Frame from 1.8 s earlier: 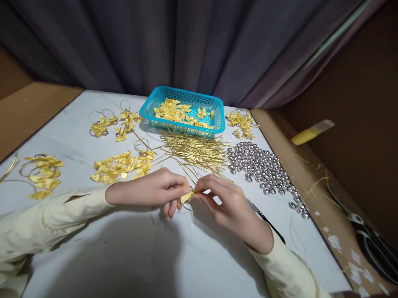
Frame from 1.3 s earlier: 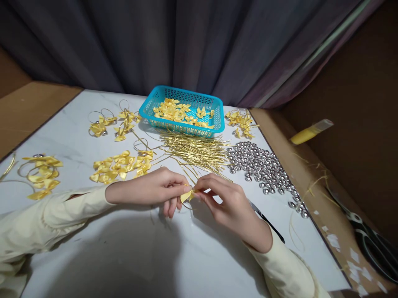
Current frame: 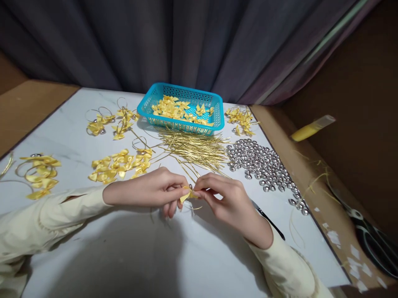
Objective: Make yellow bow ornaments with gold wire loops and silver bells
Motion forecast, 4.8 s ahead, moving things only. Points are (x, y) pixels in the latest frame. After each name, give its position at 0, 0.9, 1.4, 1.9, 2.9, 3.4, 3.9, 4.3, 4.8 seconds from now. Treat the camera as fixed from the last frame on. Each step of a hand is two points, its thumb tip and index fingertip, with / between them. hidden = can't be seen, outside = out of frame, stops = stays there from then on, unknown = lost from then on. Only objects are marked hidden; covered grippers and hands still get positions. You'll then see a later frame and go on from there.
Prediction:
yellow bow ornament with gold wire and silver bell: (188, 195) (188, 196) (194, 195) (193, 196) (193, 189) (193, 189) (193, 192) (191, 202) (192, 199)
left hand: (191, 192)/(182, 207) (192, 191)/(179, 206) (194, 190)/(186, 202) (191, 190)/(185, 201) (190, 185)/(186, 194) (190, 185)/(189, 195) (189, 188)/(185, 198) (189, 197)/(185, 206) (190, 193)/(186, 204)
right hand: (200, 191)/(194, 197) (216, 173)/(208, 173) (225, 172)/(233, 172) (217, 181)/(228, 176) (199, 200)/(192, 200) (210, 193)/(198, 194) (219, 193)/(203, 193) (219, 200)/(199, 199) (201, 195)/(194, 196)

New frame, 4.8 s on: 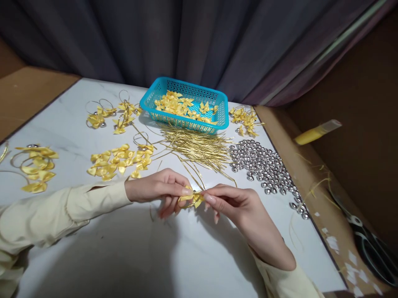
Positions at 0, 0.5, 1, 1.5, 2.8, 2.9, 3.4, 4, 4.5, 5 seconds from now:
yellow bow ornament with gold wire and silver bell: (194, 199) (193, 197) (194, 187) (194, 182) (195, 185) (195, 185) (194, 187) stops
left hand: (192, 193)/(187, 203) (193, 194)/(192, 205) (191, 186)/(191, 197) (193, 180)/(189, 192) (196, 181)/(190, 194) (196, 182)/(190, 195) (193, 183)/(187, 197) stops
right hand: (204, 195)/(196, 196) (203, 193)/(200, 201) (202, 193)/(200, 200) (201, 193)/(197, 195) (197, 191)/(195, 195) (197, 191)/(195, 195) (198, 190)/(196, 195) (199, 193)/(197, 197) (202, 195)/(201, 200) (202, 197)/(200, 201)

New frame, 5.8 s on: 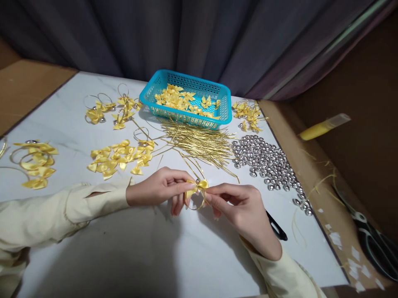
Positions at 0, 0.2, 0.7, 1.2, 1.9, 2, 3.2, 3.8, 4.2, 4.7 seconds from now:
right hand: (204, 193)/(201, 198) (205, 195)/(201, 203) (206, 197)/(202, 207) (206, 197)/(202, 202) (205, 194)/(201, 200) (205, 193)/(201, 201) (207, 197)/(204, 206) (207, 193)/(204, 196) (206, 193)/(203, 199) (204, 192)/(203, 200)

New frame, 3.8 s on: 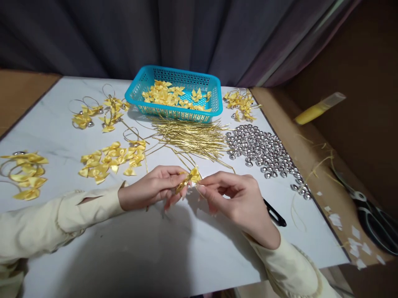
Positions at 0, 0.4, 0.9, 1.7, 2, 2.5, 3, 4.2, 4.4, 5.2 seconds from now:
yellow bow ornament with gold wire and silver bell: (191, 177) (192, 177) (192, 179) (192, 182) (191, 183) (191, 184) (191, 184) (190, 186) (191, 187) (190, 195)
left hand: (188, 177)/(187, 186) (188, 178)/(187, 187) (188, 178)/(188, 189) (190, 180)/(187, 192) (189, 181)/(188, 194) (188, 182)/(187, 194) (190, 183)/(187, 197) (187, 184)/(187, 196) (189, 185)/(187, 198) (194, 194)/(184, 204)
right hand: (199, 187)/(196, 190) (198, 187)/(196, 193) (197, 186)/(197, 195) (196, 187)/(196, 196) (195, 189)/(195, 197) (197, 189)/(194, 197) (197, 189)/(196, 198) (196, 192)/(197, 200) (198, 192)/(198, 201) (200, 200)/(197, 211)

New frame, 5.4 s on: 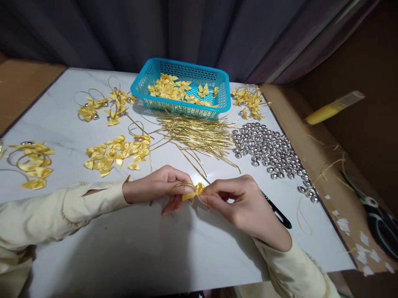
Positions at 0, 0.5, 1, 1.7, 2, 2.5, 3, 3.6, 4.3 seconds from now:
yellow bow ornament with gold wire and silver bell: (195, 191) (196, 190) (195, 188) (192, 193) (192, 194) (192, 192) (191, 193) (192, 178) (190, 165)
left hand: (198, 190)/(188, 200) (196, 187)/(189, 198) (196, 188)/(185, 199) (198, 189)/(185, 202) (198, 191)/(183, 203) (195, 190)/(181, 203) (191, 191)/(178, 202) (192, 178)/(176, 192) (191, 158)/(188, 175)
right hand: (205, 196)/(202, 207) (205, 194)/(204, 204) (216, 175)/(217, 179) (206, 192)/(203, 196) (208, 190)/(203, 195) (209, 190)/(208, 195) (231, 191)/(233, 198) (202, 184)/(199, 181) (218, 180)/(210, 179)

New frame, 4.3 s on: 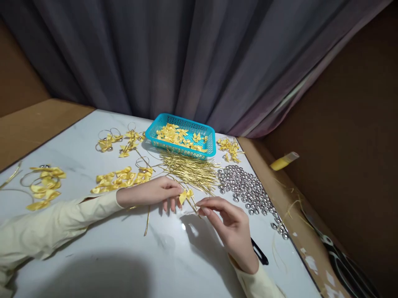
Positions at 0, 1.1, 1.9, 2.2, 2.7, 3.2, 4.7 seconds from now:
yellow bow ornament with gold wire and silver bell: (185, 196) (189, 204) (186, 204) (188, 208) (188, 205) (187, 202) (191, 211)
left hand: (186, 191)/(182, 205) (204, 200)/(207, 194) (196, 178)/(203, 183) (205, 200)/(200, 216) (189, 234)/(186, 240) (185, 234)/(181, 241) (189, 216)/(188, 223)
right hand: (205, 209)/(200, 207) (214, 189)/(202, 191) (225, 199)/(222, 191) (213, 205)/(206, 206) (198, 240)/(194, 238) (191, 238)/(189, 241) (194, 219)/(188, 221)

